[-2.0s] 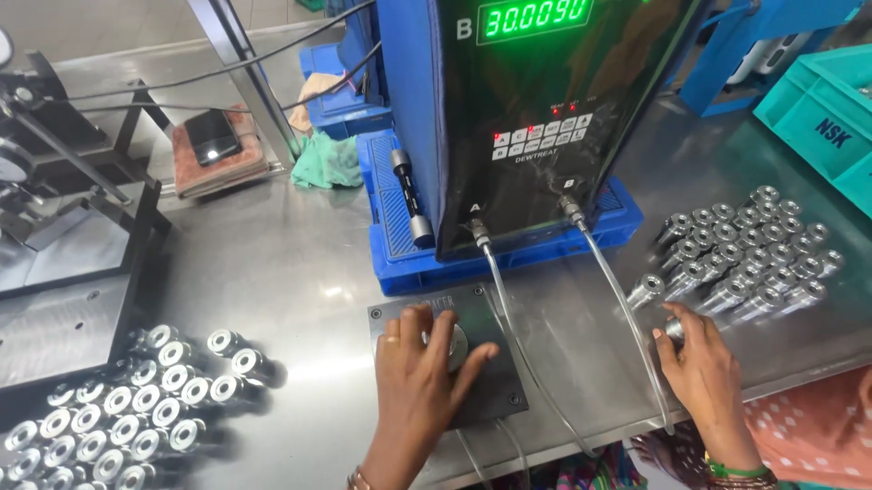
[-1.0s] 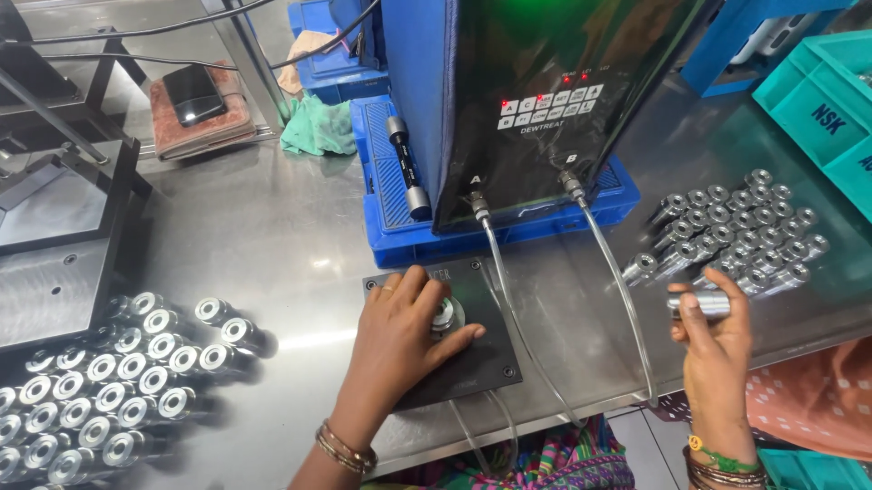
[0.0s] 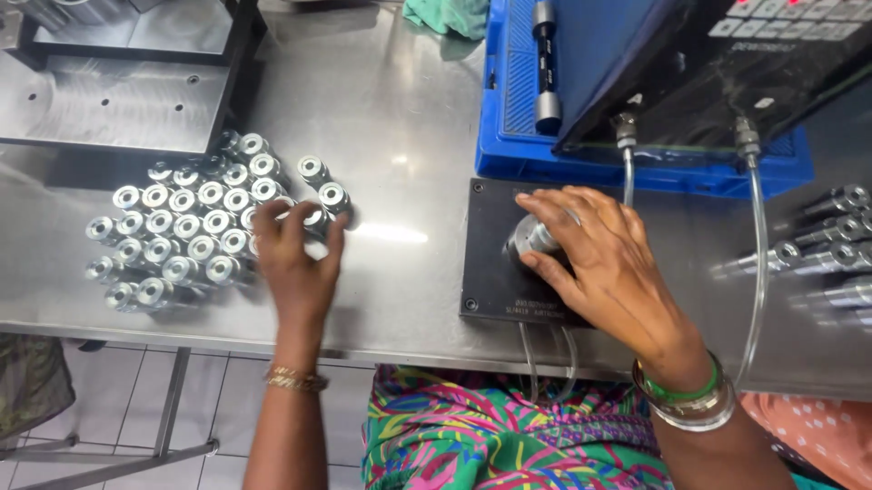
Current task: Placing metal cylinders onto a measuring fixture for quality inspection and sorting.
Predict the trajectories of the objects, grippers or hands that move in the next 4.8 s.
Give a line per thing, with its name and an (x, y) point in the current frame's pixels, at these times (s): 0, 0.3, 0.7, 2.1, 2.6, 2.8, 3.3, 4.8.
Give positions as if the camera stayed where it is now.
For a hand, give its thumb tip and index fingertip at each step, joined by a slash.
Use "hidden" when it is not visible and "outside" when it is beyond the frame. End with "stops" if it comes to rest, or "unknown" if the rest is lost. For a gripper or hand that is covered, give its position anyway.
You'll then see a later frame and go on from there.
shiny metal cylinder: (538, 234) (515, 244) (575, 237) (557, 194) (309, 219) (322, 221) (358, 225) (358, 225)
shiny metal cylinder: hidden hidden hidden (739, 240) (538, 226) (526, 228) (564, 234) (570, 230)
left hand: (347, 221)/(321, 210) (546, 231)/(523, 202) (596, 244)/(569, 208) (588, 207)/(544, 177) (346, 234)/(332, 209) (400, 203)/(387, 188) (554, 206)/(537, 185) (581, 251)/(555, 212)
right hand: (525, 257)/(523, 198) (529, 260)/(525, 209) (773, 216)/(776, 206) (696, 249)/(727, 205) (528, 238)/(534, 190) (523, 249)/(521, 195) (524, 238)/(539, 199) (765, 200)/(785, 188)

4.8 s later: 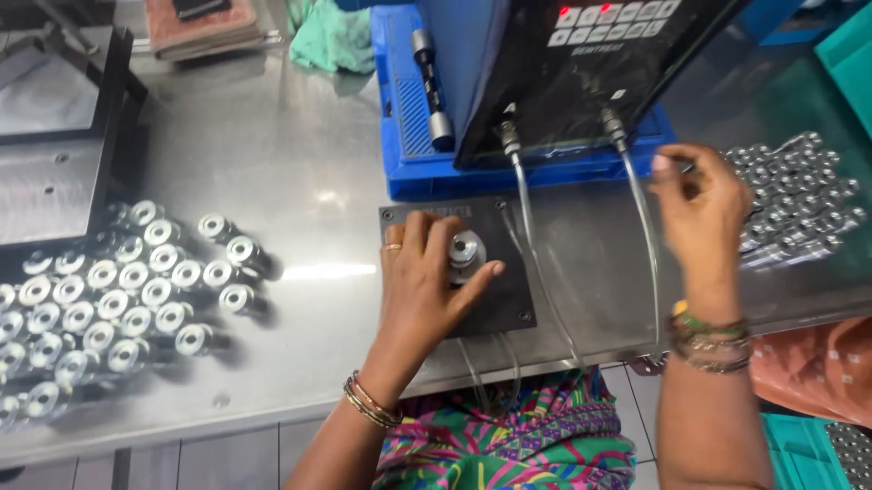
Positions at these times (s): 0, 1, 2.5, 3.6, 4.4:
shiny metal cylinder: (465, 250) (479, 246) (219, 301) stops
shiny metal cylinder: hidden (706, 246) (459, 250) (484, 263) (308, 235)
shiny metal cylinder: hidden hidden hidden (737, 266) (470, 248)
left hand: (492, 262)/(461, 229) (502, 263)/(466, 237) (429, 232)/(404, 214) (483, 277)/(500, 255) (353, 235)/(321, 240)
right hand: (641, 177)/(655, 164) (684, 248)/(714, 228) (486, 269)/(483, 213) (710, 267)/(741, 243) (456, 271)/(455, 219)

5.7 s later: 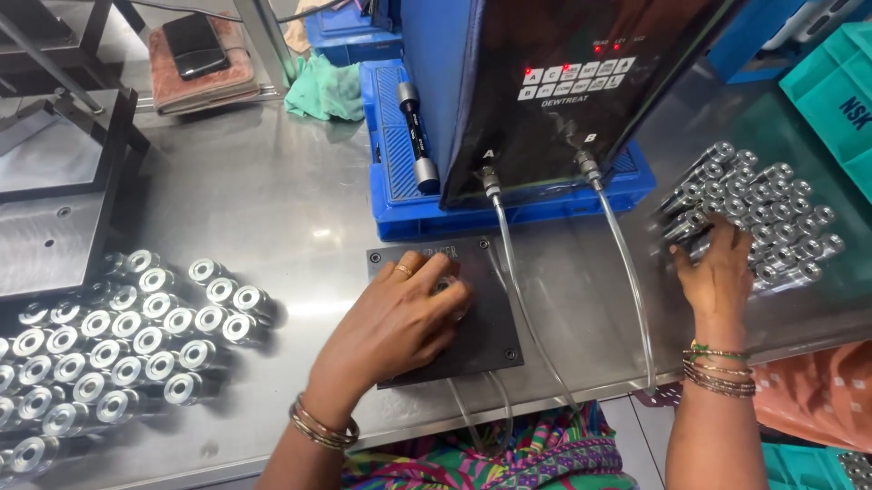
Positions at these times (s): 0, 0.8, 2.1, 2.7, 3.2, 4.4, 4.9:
shiny metal cylinder: (446, 286) (437, 269) (195, 370) (204, 371) stops
shiny metal cylinder: (699, 246) (550, 268) (450, 291) (461, 287) (460, 290) hidden (276, 291)
shiny metal cylinder: hidden hidden hidden hidden (720, 242) (435, 289) (413, 300)
left hand: (453, 324)/(460, 302) (475, 268)/(439, 254) (249, 363)/(167, 347) (489, 289)/(456, 273) (487, 301)/(457, 279) (336, 276)/(317, 263) (369, 274)/(349, 261)
right hand: (673, 252)/(712, 218) (538, 280)/(547, 228) (642, 221)/(652, 202) (691, 254)/(724, 223) (694, 254)/(739, 222) (443, 310)/(439, 261) (425, 323)/(412, 269)

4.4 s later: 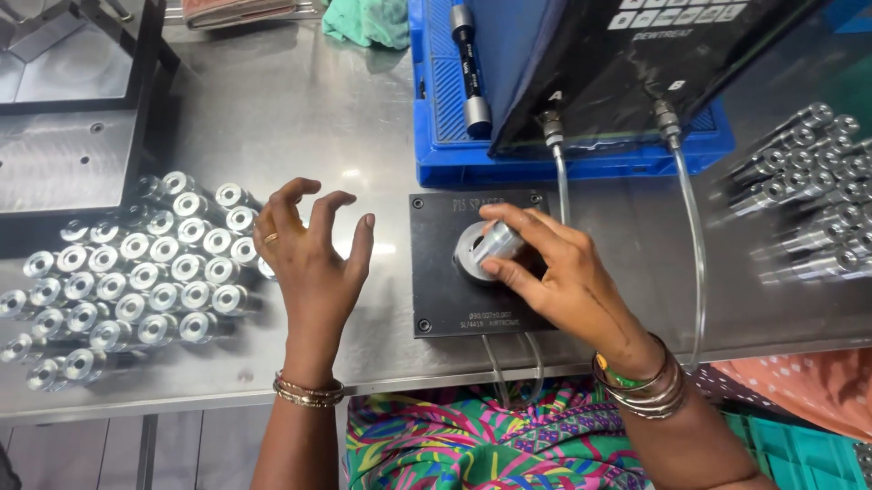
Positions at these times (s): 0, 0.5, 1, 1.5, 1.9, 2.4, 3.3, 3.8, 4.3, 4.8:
shiny metal cylinder: (496, 244) (466, 255) (525, 250) (543, 244) (529, 248) (489, 217) (252, 294) stops
shiny metal cylinder: hidden hidden hidden (801, 231) (778, 251) (720, 228) (483, 250) (503, 245) (518, 250) (504, 230)
shiny metal cylinder: hidden hidden hidden hidden hidden hidden hidden (818, 254) (782, 265) (652, 237)
left hand: (369, 220)/(349, 205) (408, 221)/(388, 205) (529, 256)/(512, 225) (537, 263)/(525, 233) (531, 266)/(519, 234) (527, 203)/(478, 188) (381, 239)/(359, 226) (503, 268)/(517, 252) (524, 275)/(533, 240) (544, 238)/(503, 215)
right hand: (488, 267)/(488, 213) (465, 279)/(456, 219) (768, 209)/(811, 183) (776, 240)/(835, 212) (751, 255)/(784, 234) (695, 242)/(721, 202) (488, 285)/(479, 226) (791, 262)/(854, 239) (753, 264)/(790, 242) (622, 253)/(643, 197)

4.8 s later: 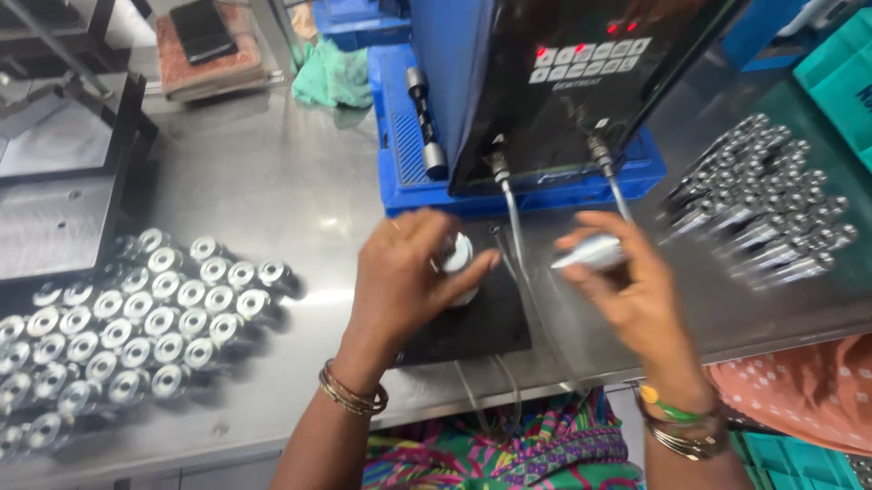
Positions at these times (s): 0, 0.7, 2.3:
shiny metal cylinder: (455, 253) (232, 328) hidden
shiny metal cylinder: (591, 253) (445, 278) (470, 276)
left hand: (491, 258)/(453, 239) (290, 317)/(262, 315) (493, 287)/(489, 274)
right hand: (567, 269)/(581, 219) (437, 302)/(424, 246) (865, 179)/(829, 182)

